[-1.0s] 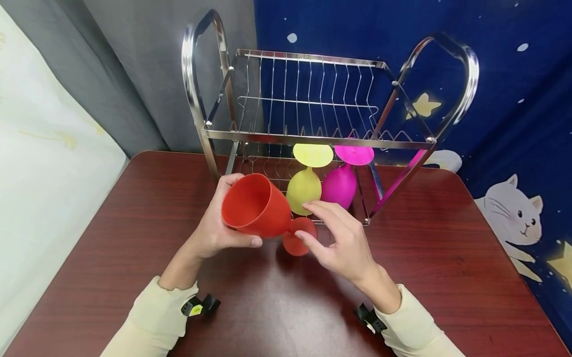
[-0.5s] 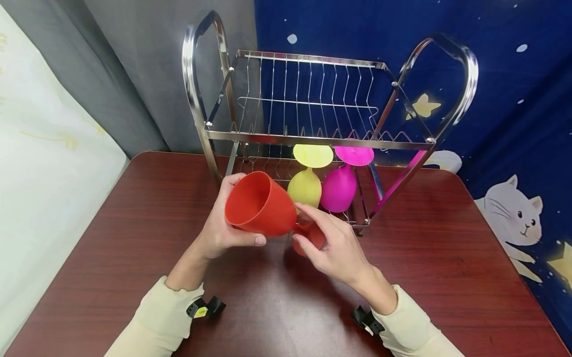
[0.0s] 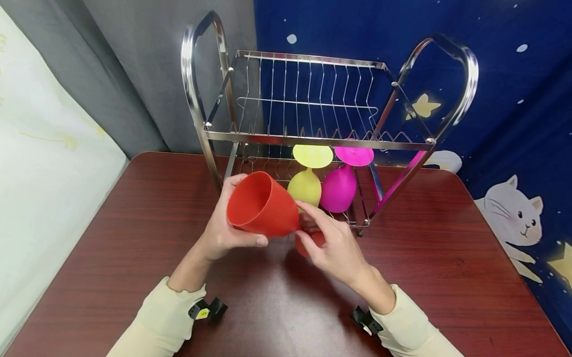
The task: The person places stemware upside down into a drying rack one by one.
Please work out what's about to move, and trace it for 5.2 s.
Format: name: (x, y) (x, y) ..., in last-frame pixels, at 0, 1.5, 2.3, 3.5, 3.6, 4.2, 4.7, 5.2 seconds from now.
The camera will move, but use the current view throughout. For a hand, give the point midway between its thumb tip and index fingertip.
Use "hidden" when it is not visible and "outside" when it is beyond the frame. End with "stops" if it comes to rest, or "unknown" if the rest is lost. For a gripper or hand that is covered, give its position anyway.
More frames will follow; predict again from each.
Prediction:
red plastic goblet: (274, 211) (285, 215) (287, 222) (288, 230) stops
left hand: (255, 208) (256, 209) (273, 223) (275, 231) (274, 231) (273, 232) stops
right hand: (291, 219) (301, 218) (302, 220) (299, 224) (299, 224) (298, 229) (291, 233) (290, 235)

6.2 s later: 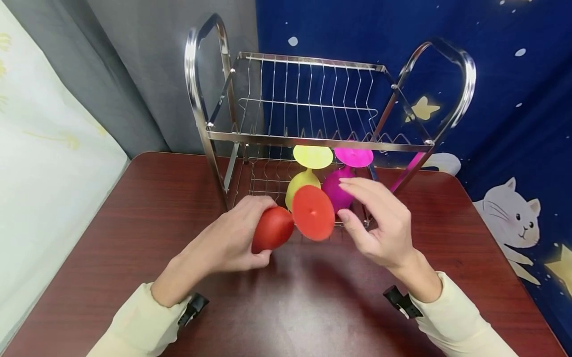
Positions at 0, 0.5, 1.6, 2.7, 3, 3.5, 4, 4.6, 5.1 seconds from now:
red plastic goblet: (284, 223) (271, 215) (265, 204) (263, 192) (264, 187) (263, 184) (266, 181) stops
left hand: (267, 229) (264, 221) (258, 203) (263, 193) (260, 187) stops
right hand: (337, 199) (368, 180) (407, 176) (416, 170) (406, 172) stops

